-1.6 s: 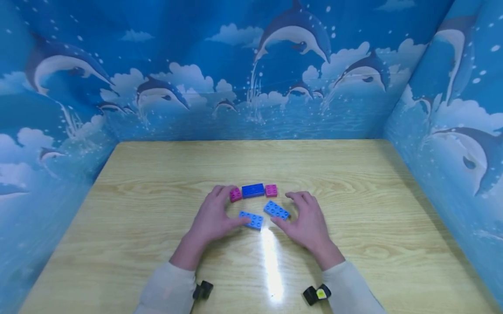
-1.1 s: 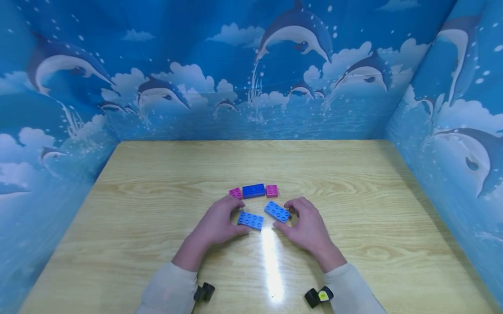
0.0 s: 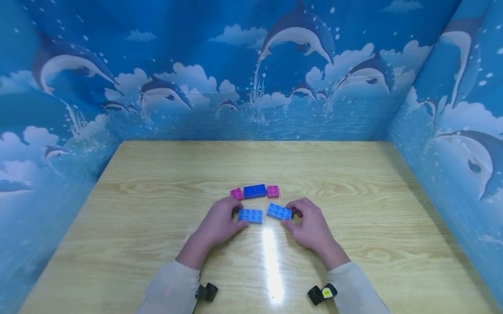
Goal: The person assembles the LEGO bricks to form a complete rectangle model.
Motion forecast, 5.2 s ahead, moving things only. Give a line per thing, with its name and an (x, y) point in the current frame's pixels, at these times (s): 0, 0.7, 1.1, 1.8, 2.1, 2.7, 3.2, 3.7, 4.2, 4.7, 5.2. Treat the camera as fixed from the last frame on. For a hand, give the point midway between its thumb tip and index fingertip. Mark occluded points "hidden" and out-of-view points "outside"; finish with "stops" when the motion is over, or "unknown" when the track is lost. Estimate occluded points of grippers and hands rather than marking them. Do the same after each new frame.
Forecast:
dark blue 2x4 LEGO brick: (255, 191) (255, 191) (255, 191) (255, 191) (255, 191) (255, 191) (255, 191) (255, 191) (256, 189) (258, 196) (259, 203)
left hand: (245, 216) (246, 213) (246, 213) (246, 213) (246, 213) (243, 190) (246, 191) (249, 192) (251, 191) (251, 197) (252, 204)

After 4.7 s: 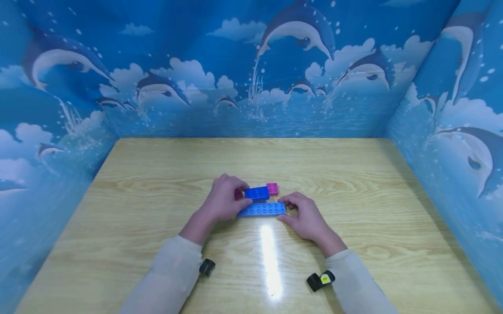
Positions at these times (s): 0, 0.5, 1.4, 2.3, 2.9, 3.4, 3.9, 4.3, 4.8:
dark blue 2x4 LEGO brick: (257, 194) (258, 201) (261, 206) stops
left hand: (250, 194) (251, 201) (254, 207) (255, 208) (254, 207) (254, 207) (253, 206) (247, 208) (243, 209)
right hand: (278, 210) (277, 209) (277, 209) (269, 205) stops

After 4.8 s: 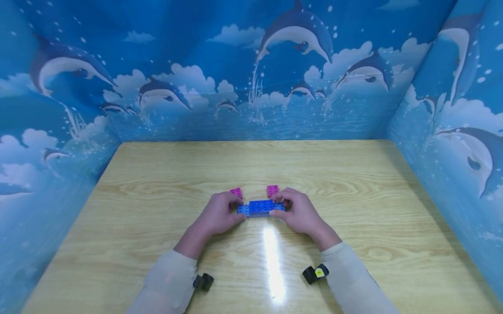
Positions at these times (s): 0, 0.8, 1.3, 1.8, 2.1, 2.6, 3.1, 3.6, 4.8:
pink 2x2 LEGO brick: (273, 190) (273, 190) (273, 191) (273, 191) (275, 191) (281, 192) (282, 196) (282, 202) (280, 205)
right hand: (270, 207) (277, 190) (274, 191) (274, 191) (276, 190) (283, 192) (285, 195) (284, 202) (280, 207)

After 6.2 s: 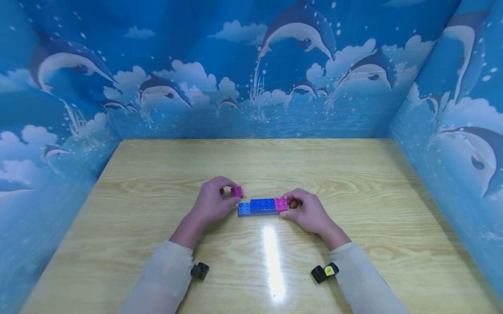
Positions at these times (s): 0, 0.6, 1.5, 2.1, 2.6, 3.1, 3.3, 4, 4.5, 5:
pink 2x2 LEGO brick: (237, 192) (236, 192) (236, 193) (239, 197) (243, 204) (244, 205) (244, 205) (244, 206) (244, 205) (244, 201)
left hand: (238, 194) (236, 192) (236, 194) (238, 198) (242, 205) (244, 207) (244, 207) (243, 208) (242, 206) (241, 201)

